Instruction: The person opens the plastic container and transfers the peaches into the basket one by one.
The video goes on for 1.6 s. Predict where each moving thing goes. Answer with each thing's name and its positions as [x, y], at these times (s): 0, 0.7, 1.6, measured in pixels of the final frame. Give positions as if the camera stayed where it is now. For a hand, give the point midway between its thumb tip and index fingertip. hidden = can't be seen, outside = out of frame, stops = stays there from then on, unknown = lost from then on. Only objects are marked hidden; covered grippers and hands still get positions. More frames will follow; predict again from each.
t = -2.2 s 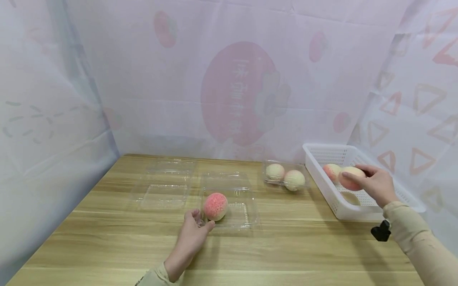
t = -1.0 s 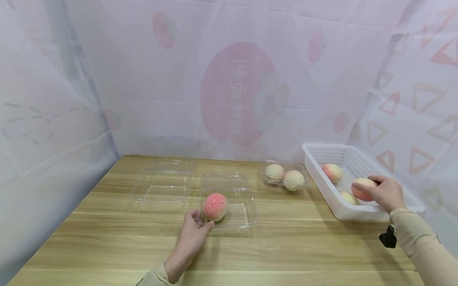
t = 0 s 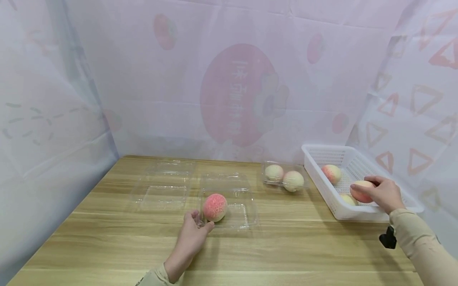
pink and yellow peach: [363, 191] [347, 190] [347, 190]

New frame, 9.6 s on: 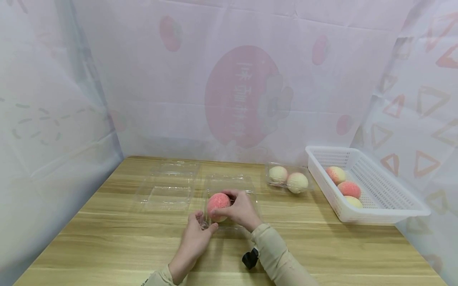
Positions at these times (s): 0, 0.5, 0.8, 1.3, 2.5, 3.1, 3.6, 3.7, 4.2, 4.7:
pink and yellow peach: [219, 207] [221, 206] [222, 205] [225, 203] [229, 200] [233, 199] [237, 197] [237, 197] [243, 194] [252, 193]
right hand: [209, 202] [211, 200] [213, 199] [216, 197] [222, 194] [225, 193] [231, 191] [231, 190] [235, 188] [244, 187]

